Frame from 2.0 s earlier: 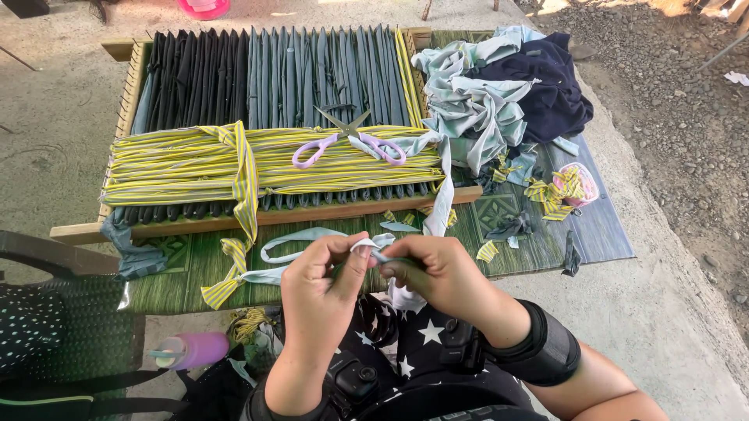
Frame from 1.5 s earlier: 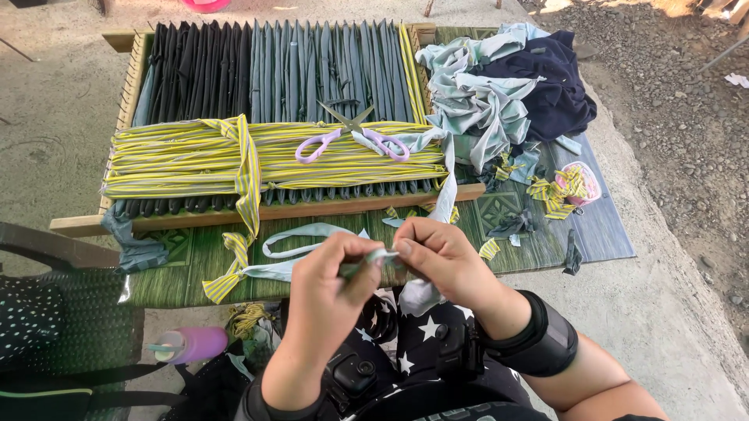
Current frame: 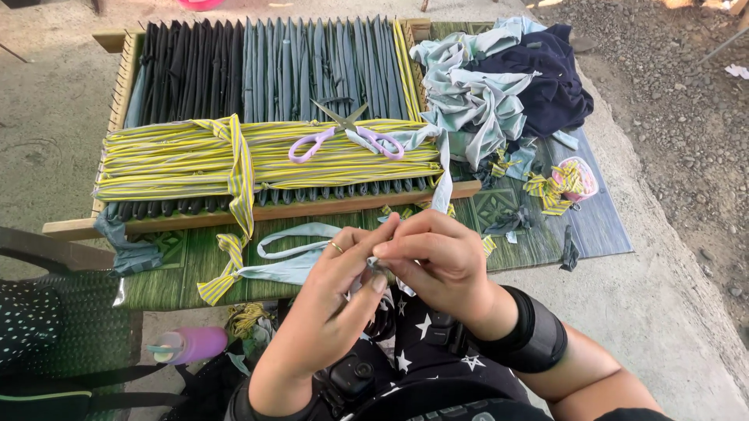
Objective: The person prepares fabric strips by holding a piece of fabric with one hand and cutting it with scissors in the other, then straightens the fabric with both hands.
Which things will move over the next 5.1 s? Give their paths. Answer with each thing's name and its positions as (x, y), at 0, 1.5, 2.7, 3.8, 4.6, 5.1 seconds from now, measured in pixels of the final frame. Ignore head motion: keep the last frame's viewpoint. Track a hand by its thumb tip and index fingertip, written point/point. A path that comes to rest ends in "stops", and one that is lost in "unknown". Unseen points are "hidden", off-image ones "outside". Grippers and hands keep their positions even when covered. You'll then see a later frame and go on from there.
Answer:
long knotted light blue fabric strip: (377, 264) (398, 259) (398, 256) (384, 249) (386, 243) (390, 245)
left hand: (382, 276)/(397, 222) (394, 266)/(408, 232) (396, 279)/(403, 262) (382, 261)/(383, 235) (376, 248)/(386, 220) (381, 246)/(374, 239)
right hand: (384, 262)/(386, 252) (419, 249)/(418, 250) (396, 267)/(409, 255) (400, 263)/(402, 249) (400, 261)/(400, 251) (404, 251)/(403, 239)

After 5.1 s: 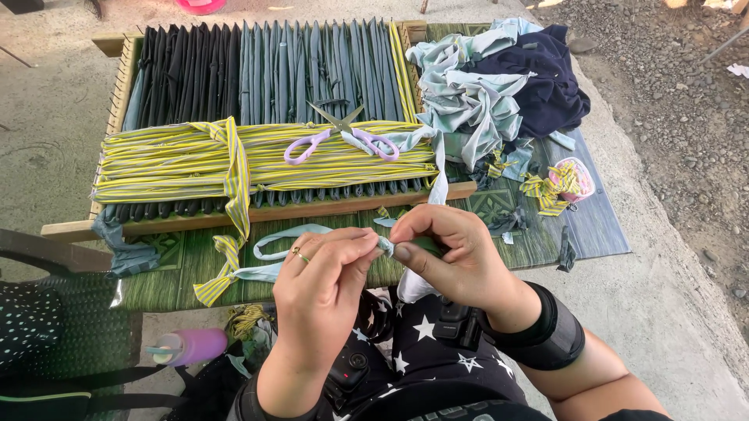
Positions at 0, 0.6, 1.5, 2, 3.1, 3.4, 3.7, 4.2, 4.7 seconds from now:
lilac-handled scissors: (342, 129) (342, 129) (342, 129) (335, 124) (404, 206) (367, 192) (396, 198) (441, 206) (422, 231)
long knotted light blue fabric strip: (385, 246) (371, 250) (344, 218) (279, 237) (407, 268) (378, 226) (402, 230) (391, 243) (357, 227)
left hand: (375, 246)/(368, 240) (354, 229)/(345, 226) (354, 241)/(336, 236) (279, 245)/(271, 236) (401, 279)/(407, 266) (379, 228)/(377, 212) (404, 239)/(402, 225) (392, 250)/(384, 240) (355, 231)/(350, 223)
right hand: (399, 251)/(398, 239) (388, 265)/(385, 262) (391, 157)/(379, 146) (373, 135)/(379, 137) (445, 205)/(462, 186) (400, 246)/(411, 217) (411, 235)/(415, 196) (409, 247)/(427, 221) (424, 303)/(417, 240)

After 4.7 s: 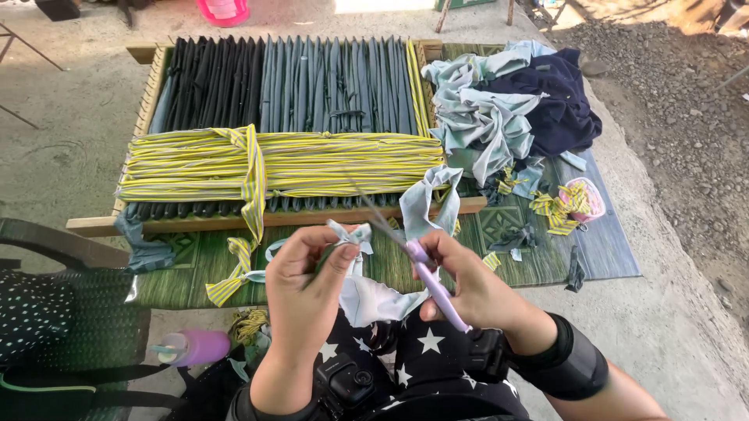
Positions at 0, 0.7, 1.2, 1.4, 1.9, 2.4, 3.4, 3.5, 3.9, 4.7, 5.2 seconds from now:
lilac-handled scissors: (414, 253) (403, 272) (412, 275) (435, 239) (429, 228) (404, 271) (391, 275) (393, 276) (363, 174) (364, 144) (364, 144)
long knotted light blue fabric strip: (353, 243) (364, 242) (366, 247) (377, 249) (364, 239) (360, 243) (339, 256) (338, 259) (329, 259) (402, 242) (471, 204)
left hand: (351, 248)/(347, 239) (363, 246)/(359, 239) (367, 247)/(366, 243) (379, 259)/(375, 259) (355, 249)/(352, 239) (354, 248)/(353, 240) (334, 250)/(340, 250) (332, 253)/(339, 252) (315, 245)/(323, 238) (351, 297)/(348, 271) (253, 230)/(257, 245)
right hand: (417, 323)/(413, 259) (433, 328)/(411, 296) (414, 316)/(430, 302) (422, 274)/(427, 249) (405, 269)/(418, 241) (411, 325)/(418, 294) (409, 338)/(409, 299) (406, 330)/(419, 301) (396, 228)/(394, 189) (489, 190)/(486, 189) outside/(731, 213)

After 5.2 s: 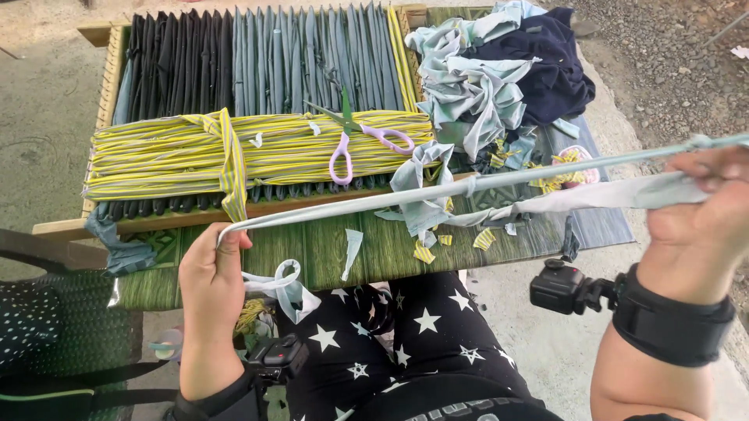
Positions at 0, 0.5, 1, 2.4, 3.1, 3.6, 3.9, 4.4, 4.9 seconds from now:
long knotted light blue fabric strip: (462, 187) (404, 250) (460, 180) (354, 252) (270, 263) (293, 219) (343, 250) (288, 275) (309, 267)
left hand: (235, 231)/(241, 245) (412, 275)/(416, 266) (205, 236)/(220, 245) (129, 242)/(137, 240) (64, 284)/(101, 281) (32, 284)/(85, 297) (310, 240)/(279, 205) (67, 299)/(119, 298) (21, 334)/(69, 340)
right hand: outside/(730, 179) (410, 290)/(393, 274) (722, 127)/(693, 156) (507, 237)/(489, 234) (439, 268)/(427, 262) (511, 163)/(509, 162) (397, 239)/(389, 235) (429, 260)/(420, 255) (475, 195)/(471, 200)

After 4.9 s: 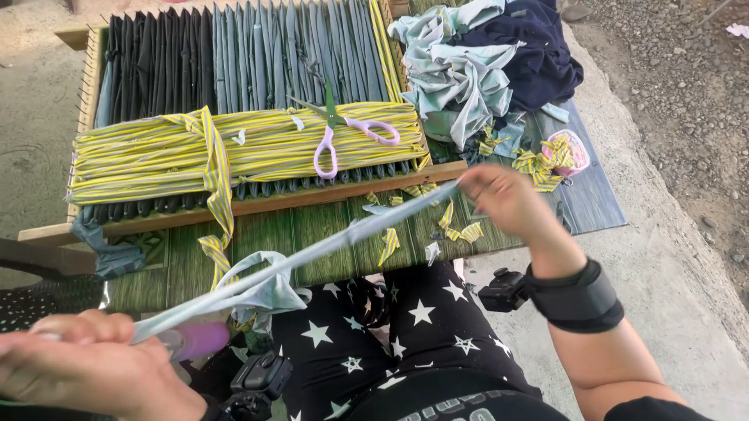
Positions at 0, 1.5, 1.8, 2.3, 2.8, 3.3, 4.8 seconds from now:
lilac-handled scissors: (334, 123) (334, 123) (334, 123) (334, 123) (339, 117) (390, 107) (414, 239)
long knotted light blue fabric strip: (293, 262) (383, 231) (374, 233) (364, 231) (303, 238) (298, 240) (320, 207)
left hand: outside/(49, 343) (373, 253)/(378, 240) (379, 254)/(359, 240) (356, 249)/(346, 245) (300, 232)/(300, 212) (256, 226)/(292, 198) (299, 200)/(328, 186)
right hand: (463, 184)/(459, 189) (389, 220)/(374, 211) (382, 229)/(382, 214) (370, 215)/(390, 205) (379, 131)/(398, 126) (403, 115)/(394, 108) (434, 289)/(423, 253)

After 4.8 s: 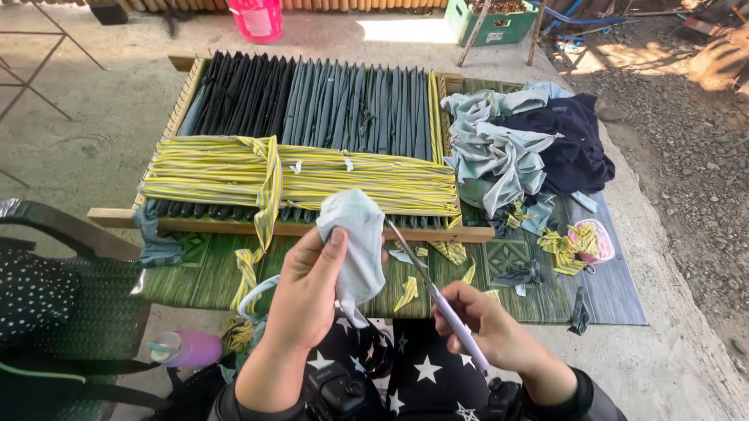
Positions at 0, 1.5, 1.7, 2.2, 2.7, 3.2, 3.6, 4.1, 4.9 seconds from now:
lilac-handled scissors: (433, 292) (422, 309) (422, 311) (410, 306) (398, 299) (401, 169) (393, 192) stops
long knotted light blue fabric strip: (355, 243) (369, 243) (362, 247) (369, 266) (364, 270) (330, 285) (331, 308) (342, 310) (281, 302)
light blue fabric strip with yellow print: (506, 166) (506, 166) (506, 166) (506, 166) (506, 166) (506, 166) (508, 166) (477, 120) (414, 247)
left hand: (339, 234)/(366, 226) (387, 261)/(386, 242) (372, 260)/(375, 260) (361, 246)/(372, 226) (353, 256)/(370, 252) (302, 249)/(319, 260) (343, 274)/(350, 270) (347, 265)/(366, 252) (373, 264)/(369, 238)
right hand: (442, 347)/(437, 309) (423, 347)/(431, 336) (424, 350)/(433, 338) (415, 350)/(427, 337) (410, 342)/(414, 333) (435, 211)/(435, 206) (512, 162)/(509, 165) (514, 84)/(511, 75) (479, 279)/(438, 239)

